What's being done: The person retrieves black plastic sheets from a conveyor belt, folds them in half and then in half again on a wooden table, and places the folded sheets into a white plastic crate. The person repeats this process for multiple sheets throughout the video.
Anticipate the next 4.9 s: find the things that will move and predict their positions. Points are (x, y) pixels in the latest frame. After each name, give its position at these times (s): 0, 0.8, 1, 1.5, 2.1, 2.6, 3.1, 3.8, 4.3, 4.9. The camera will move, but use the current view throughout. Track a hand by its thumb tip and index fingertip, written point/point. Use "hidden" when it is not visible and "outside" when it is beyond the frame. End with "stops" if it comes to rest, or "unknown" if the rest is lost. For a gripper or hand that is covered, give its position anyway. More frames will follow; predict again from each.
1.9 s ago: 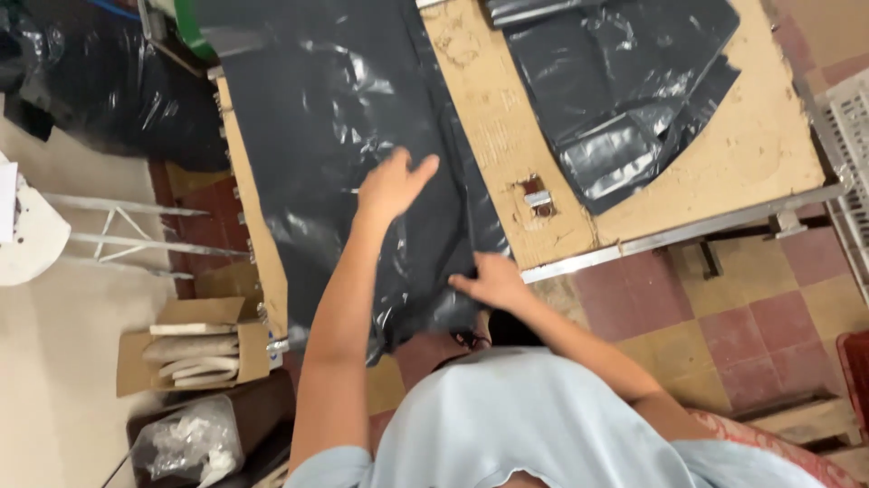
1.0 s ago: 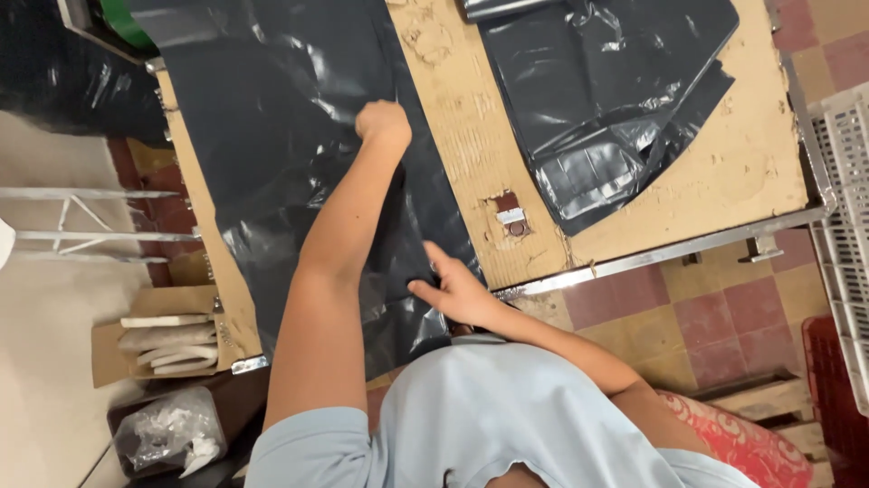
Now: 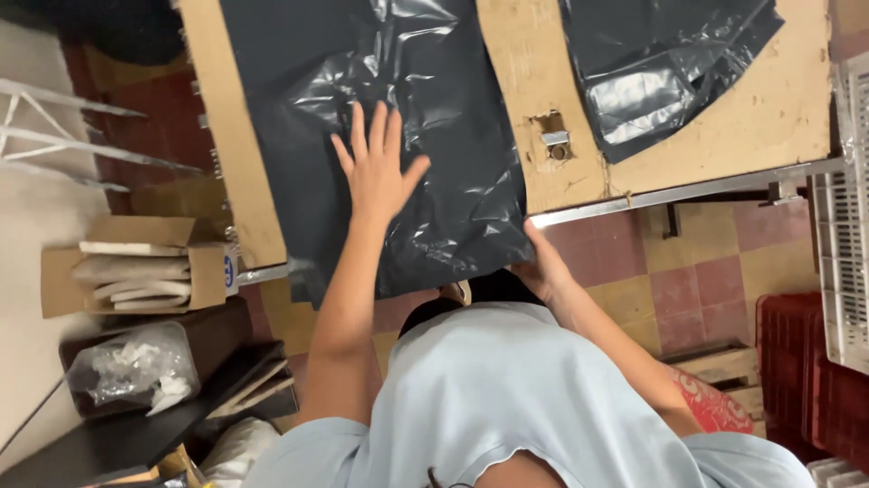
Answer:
black plastic sheet: (373, 88) (368, 138) (392, 185) (356, 36) outside (354, 30) (346, 11) (351, 1) (357, 51) (368, 68)
left hand: (424, 163)/(393, 115) (315, 315)/(329, 285) (315, 373)/(327, 344) outside (251, 44)/(229, 61) (322, 185)/(314, 196) (378, 126)/(358, 89) (364, 30)/(363, 18) (301, 112)/(280, 82) (369, 63)/(343, 24)
right hand: (524, 214)/(517, 227) (509, 189)/(520, 153) (635, 245)/(602, 224) outside outside (506, 109)/(519, 105) (412, 123)/(400, 79) outside (470, 15)/(464, 5) (359, 65)/(358, 12)

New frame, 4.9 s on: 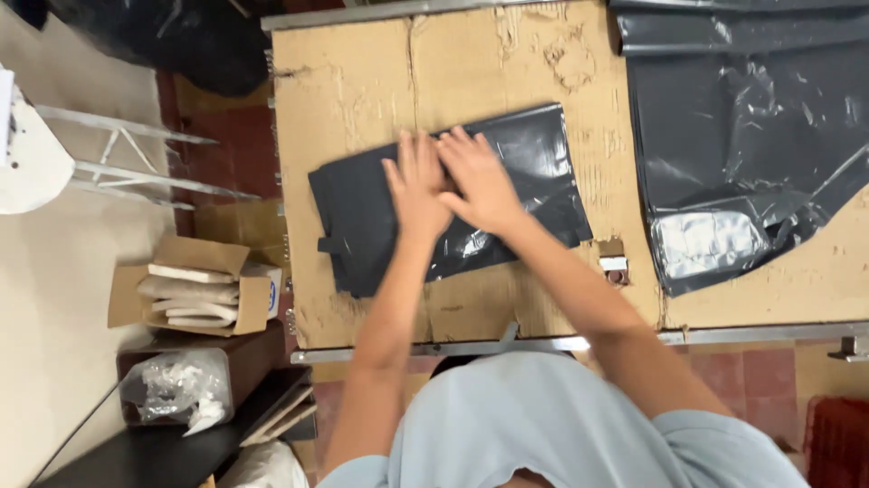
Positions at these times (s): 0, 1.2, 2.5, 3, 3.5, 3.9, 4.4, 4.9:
black plastic sheet: (448, 203) (467, 243) (443, 250) stops
black plastic sheet: (747, 115) (747, 115) (745, 281) (646, 155) (633, 154) (638, 142) (641, 203) (642, 192)
left hand: (445, 178)/(426, 143) (403, 241)/(391, 244) outside (614, 63)/(609, 70) (612, 130)/(600, 134) (764, 147)/(756, 134) (654, 126)/(670, 132) (603, 260)/(615, 224)
right hand: (439, 197)/(444, 146) (541, 275)/(537, 265) outside (860, 98)/(861, 91) (822, 89)/(857, 78) (819, 55)/(825, 41) (865, 201)/outside (840, 253)/(832, 223)

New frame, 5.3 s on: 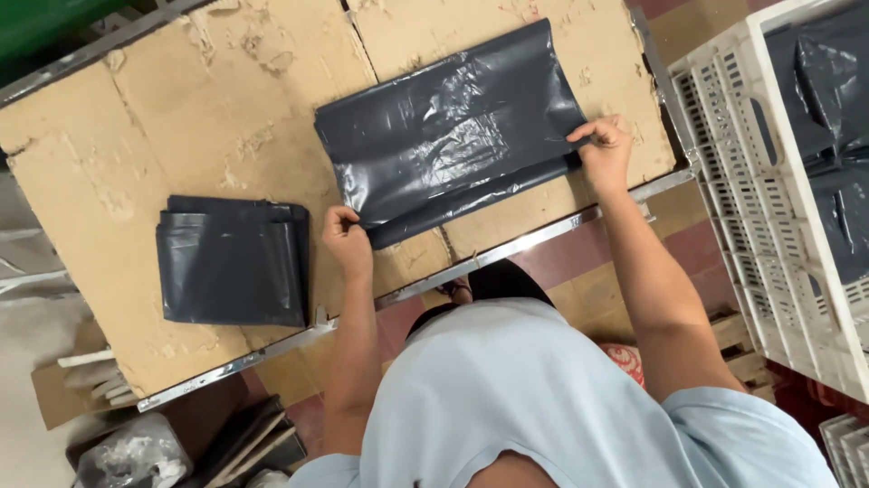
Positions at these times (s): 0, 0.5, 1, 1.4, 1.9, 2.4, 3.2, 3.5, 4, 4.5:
black plastic sheet: (232, 262) (232, 262) (232, 262) (232, 262) (232, 262) (229, 262) (251, 273) (521, 276) outside (751, 254)
black plastic sheet: (451, 133) (457, 139) (510, 136) (515, 138) (409, 183) (268, 207) (265, 257) (542, 228) outside (772, 251)
left hand: (355, 233)/(354, 224) (416, 243)/(407, 246) (430, 98)/(456, 143) (477, 115)/(451, 96) (266, 249)/(243, 233) (179, 253)/(170, 260) (246, 284)/(226, 260) (520, 251)/(434, 125) (805, 264)/(793, 275) (745, 276)/(740, 274)
right hand: (583, 148)/(571, 137) (496, 213)/(488, 188) (539, 205)/(526, 205) (538, 192)/(541, 196) (463, 183)/(465, 147) (282, 240)/(312, 212) (268, 275)/(270, 184) (579, 270)/(571, 242) outside (795, 230)/(793, 224)

